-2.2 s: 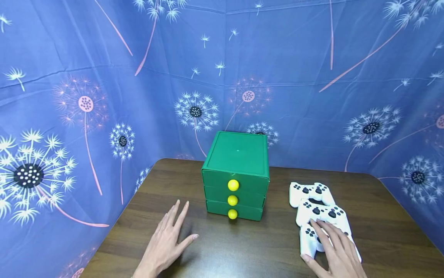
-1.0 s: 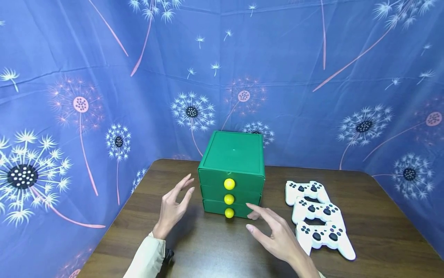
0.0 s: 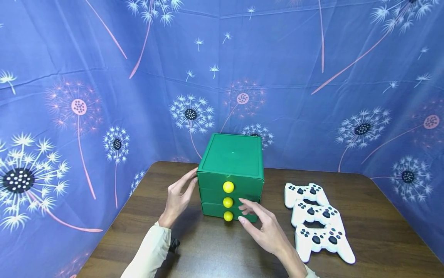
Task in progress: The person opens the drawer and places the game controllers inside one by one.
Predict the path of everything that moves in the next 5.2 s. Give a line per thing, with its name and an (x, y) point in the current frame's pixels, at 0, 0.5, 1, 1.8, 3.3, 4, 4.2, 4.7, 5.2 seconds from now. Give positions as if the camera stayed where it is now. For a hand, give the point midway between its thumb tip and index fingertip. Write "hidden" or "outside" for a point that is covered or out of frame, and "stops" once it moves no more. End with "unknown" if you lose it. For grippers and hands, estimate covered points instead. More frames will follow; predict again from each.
green drawer with yellow knob: (230, 185) (230, 185) (229, 184) (229, 188) (226, 203) (226, 211) (225, 213) (225, 218) (224, 221)
right hand: (245, 210) (235, 195) (228, 190) (228, 195) (225, 211) (225, 219) (224, 222) (224, 228) (222, 232)

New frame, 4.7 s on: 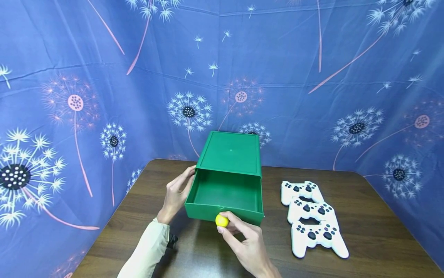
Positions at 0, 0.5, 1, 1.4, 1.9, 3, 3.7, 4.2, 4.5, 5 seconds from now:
right hand: (223, 224) (222, 229) (222, 232) (225, 232) (240, 239) (290, 236) (316, 218) (322, 208) (325, 205) (327, 200)

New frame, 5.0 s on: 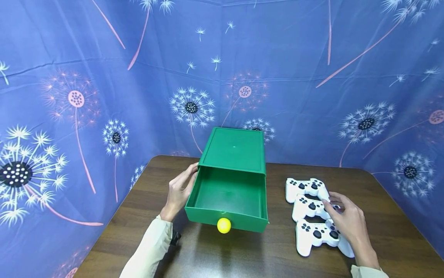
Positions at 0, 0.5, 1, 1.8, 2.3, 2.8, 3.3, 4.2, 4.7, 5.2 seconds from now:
right hand: (333, 199) (333, 194) (332, 193) (331, 192) (331, 193) (330, 193) (330, 193) (331, 192) (333, 191) (335, 190)

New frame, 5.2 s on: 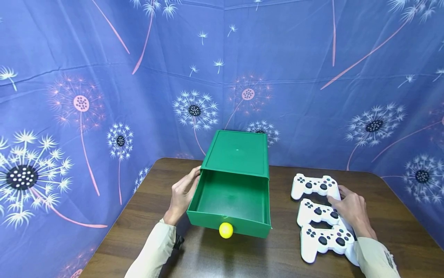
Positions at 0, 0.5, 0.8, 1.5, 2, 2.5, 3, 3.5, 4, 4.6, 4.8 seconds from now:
white game controller: (316, 185) (318, 184) (319, 184) (316, 186) (312, 185) (305, 185) (297, 184) (277, 188) (258, 192) (249, 193) (248, 192)
right hand: (342, 194) (344, 194) (346, 195) (343, 196) (340, 196) (334, 197) (327, 196) (309, 197) (290, 200) (282, 200) (281, 201)

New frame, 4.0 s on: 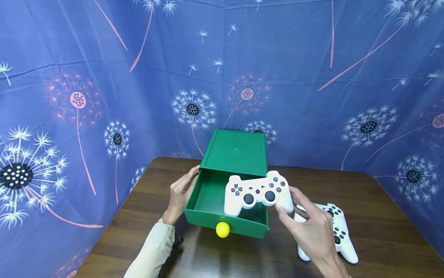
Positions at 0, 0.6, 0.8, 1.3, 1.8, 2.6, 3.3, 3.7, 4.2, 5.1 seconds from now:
white game controller: (258, 192) (248, 191) (248, 191) (245, 193) (239, 194) (234, 195) stops
right hand: (289, 199) (282, 199) (280, 200) (273, 198) (266, 199) (261, 203) (268, 207) (242, 241) (224, 243) (226, 233)

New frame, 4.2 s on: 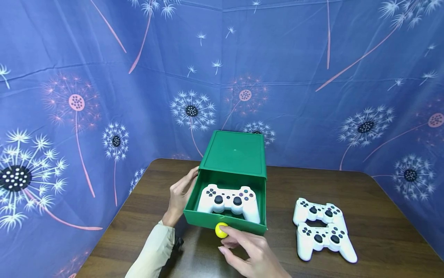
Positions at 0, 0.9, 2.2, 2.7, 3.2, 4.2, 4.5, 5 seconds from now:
green drawer with yellow knob: (223, 223) (226, 221) (228, 212) (229, 209) (229, 204) (230, 196) (231, 193) (231, 190)
right hand: (223, 243) (225, 233) (228, 224) (228, 220) (229, 214) (230, 204) (230, 201) (231, 198)

